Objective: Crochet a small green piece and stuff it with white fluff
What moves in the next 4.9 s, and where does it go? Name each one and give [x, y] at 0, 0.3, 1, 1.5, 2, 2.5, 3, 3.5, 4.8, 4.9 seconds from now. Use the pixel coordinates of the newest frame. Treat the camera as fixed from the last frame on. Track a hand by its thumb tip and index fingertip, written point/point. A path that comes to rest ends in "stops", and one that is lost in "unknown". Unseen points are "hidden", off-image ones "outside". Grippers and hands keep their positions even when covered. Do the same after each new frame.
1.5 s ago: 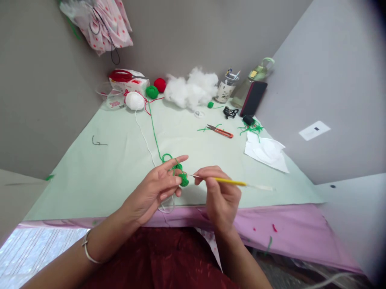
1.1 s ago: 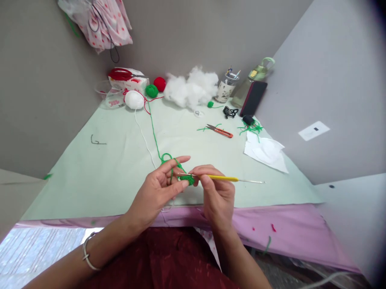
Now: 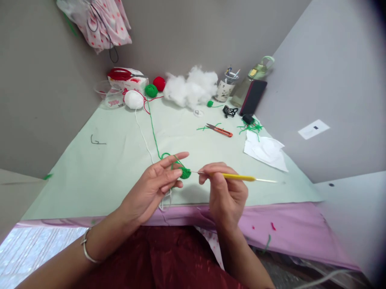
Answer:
yellow-handled crochet hook: [235, 177] [216, 195] [226, 167] [202, 210] [207, 203] [224, 175] [219, 172] [220, 172] [222, 186] [205, 209]
left hand: [188, 168]/[190, 155] [192, 173]/[191, 156] [188, 175]/[189, 160] [190, 173]/[190, 158] [192, 175]/[192, 158] [194, 183]/[193, 161] [190, 184]/[190, 161] [189, 176]/[191, 161] [193, 175]/[191, 158] [192, 173]/[193, 159]
right hand: [212, 172]/[202, 172] [194, 179]/[187, 173] [211, 167]/[201, 171] [193, 185]/[181, 178] [193, 181]/[185, 174] [202, 171]/[196, 171] [204, 169]/[197, 169] [205, 170]/[198, 170] [197, 178]/[189, 172] [194, 183]/[187, 175]

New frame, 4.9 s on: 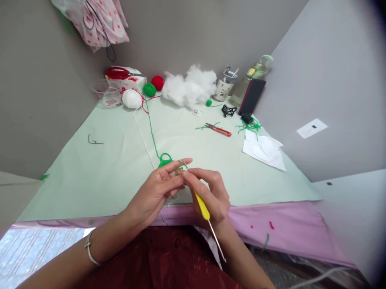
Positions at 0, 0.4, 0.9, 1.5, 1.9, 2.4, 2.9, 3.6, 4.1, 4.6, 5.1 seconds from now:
yellow-handled crochet hook: [203, 209] [221, 174] [236, 181] [234, 180] [227, 172] [225, 170] [235, 183] [214, 202] [223, 176] [228, 191] [228, 177]
small green crochet piece: [182, 171] [185, 175] [184, 176] [184, 177] [187, 181] [189, 179] [186, 180] [182, 174] [187, 176] [182, 175] [185, 177]
left hand: [190, 172]/[192, 159] [189, 174]/[187, 157] [188, 173]/[188, 160] [187, 174]/[187, 159] [190, 177]/[189, 155] [191, 177]/[182, 149] [190, 179]/[177, 146] [191, 174]/[185, 150] [190, 175]/[189, 156] stops
right hand: [193, 183]/[185, 174] [200, 171]/[193, 170] [216, 175]/[205, 173] [212, 175]/[201, 176] [213, 171]/[204, 176] [212, 169]/[202, 172] [212, 179]/[199, 178] [191, 182]/[184, 176] [200, 171]/[194, 171] [203, 183]/[191, 179] [208, 173]/[197, 174]

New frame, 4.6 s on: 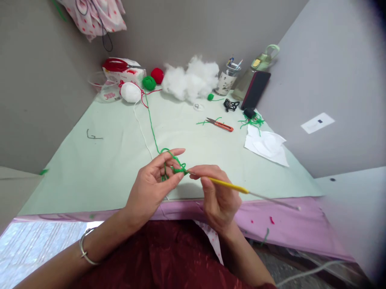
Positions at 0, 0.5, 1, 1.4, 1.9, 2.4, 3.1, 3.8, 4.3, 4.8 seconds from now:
yellow-handled crochet hook: [230, 185] [230, 172] [234, 171] [228, 164] [200, 203] [229, 169] [214, 206] [238, 172] [229, 163] [238, 187]
small green crochet piece: [182, 170] [186, 171] [183, 166] [187, 171] [183, 169] [188, 171] [184, 179] [183, 167] [188, 172] [183, 169]
right hand: [204, 178]/[192, 173] [209, 167]/[198, 168] [209, 166]/[201, 165] [213, 163]/[203, 165] [192, 179]/[183, 173] [209, 165]/[199, 165] [198, 180]/[186, 174] [211, 167]/[202, 166] [213, 163]/[204, 165] [206, 180]/[198, 173]

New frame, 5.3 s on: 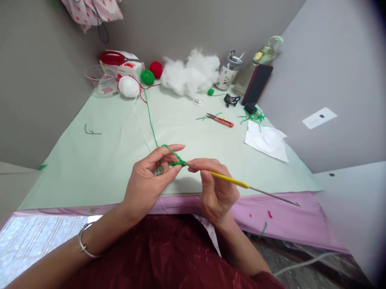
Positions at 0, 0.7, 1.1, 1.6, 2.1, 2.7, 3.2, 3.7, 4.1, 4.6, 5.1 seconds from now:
yellow-handled crochet hook: [232, 181] [230, 163] [223, 179] [226, 157] [221, 191] [220, 179] [224, 161] [216, 156] [221, 155] [227, 184] [224, 165]
small green crochet piece: [180, 163] [186, 164] [187, 164] [188, 165] [184, 165] [189, 166] [189, 166] [185, 165] [186, 166] [182, 165] [186, 165]
left hand: [182, 165]/[185, 150] [186, 160]/[189, 146] [189, 159]/[195, 151] [189, 163]/[192, 150] [190, 164]/[187, 145] [193, 164]/[192, 147] [192, 168]/[192, 151] [189, 171]/[189, 152] [187, 167]/[189, 152] [187, 165]/[187, 148] [189, 162]/[188, 147]
right hand: [202, 172]/[193, 167] [210, 160]/[199, 161] [202, 167]/[193, 162] [210, 156]/[201, 159] [196, 175]/[186, 168] [195, 167]/[187, 162] [203, 158]/[196, 158] [206, 153]/[200, 156] [210, 155]/[202, 158] [197, 174]/[188, 165] [201, 159]/[191, 159]

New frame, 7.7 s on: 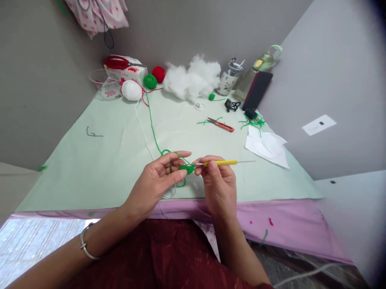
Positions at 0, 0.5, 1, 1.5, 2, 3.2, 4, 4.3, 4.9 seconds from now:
yellow-handled crochet hook: [223, 163] [229, 162] [233, 163] [239, 176] [244, 188] [237, 173] [238, 186] [235, 181] [236, 185]
right hand: [210, 160]/[201, 161] [214, 162]/[203, 166] [219, 162]/[209, 167] [212, 172]/[201, 173] [212, 180]/[200, 179] [217, 170]/[208, 171] [211, 178]/[198, 176] stops

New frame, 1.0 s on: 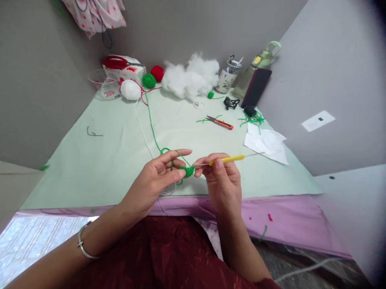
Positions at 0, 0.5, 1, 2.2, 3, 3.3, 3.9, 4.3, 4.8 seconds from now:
yellow-handled crochet hook: [229, 159] [235, 171] [239, 182] [233, 168] [234, 180] [231, 176] [232, 180] [229, 178] [216, 193]
small green crochet piece: [188, 171] [184, 170] [185, 170] [186, 170] [183, 168] [182, 166] [183, 167] [182, 165] [178, 163]
left hand: [189, 168]/[192, 152] [186, 170]/[189, 152] [188, 170]/[190, 151] [186, 167]/[188, 154] [184, 167]/[187, 152] [184, 166]/[185, 152] [185, 167]/[184, 151] [184, 166]/[183, 150] [182, 164]/[180, 148]
right hand: [216, 158]/[206, 163] [209, 168]/[198, 169] [209, 175]/[197, 174] [214, 166]/[205, 167] [208, 174]/[195, 172] [207, 170]/[195, 169] [206, 172]/[193, 171] [204, 171]/[192, 169] [187, 177]/[178, 169]

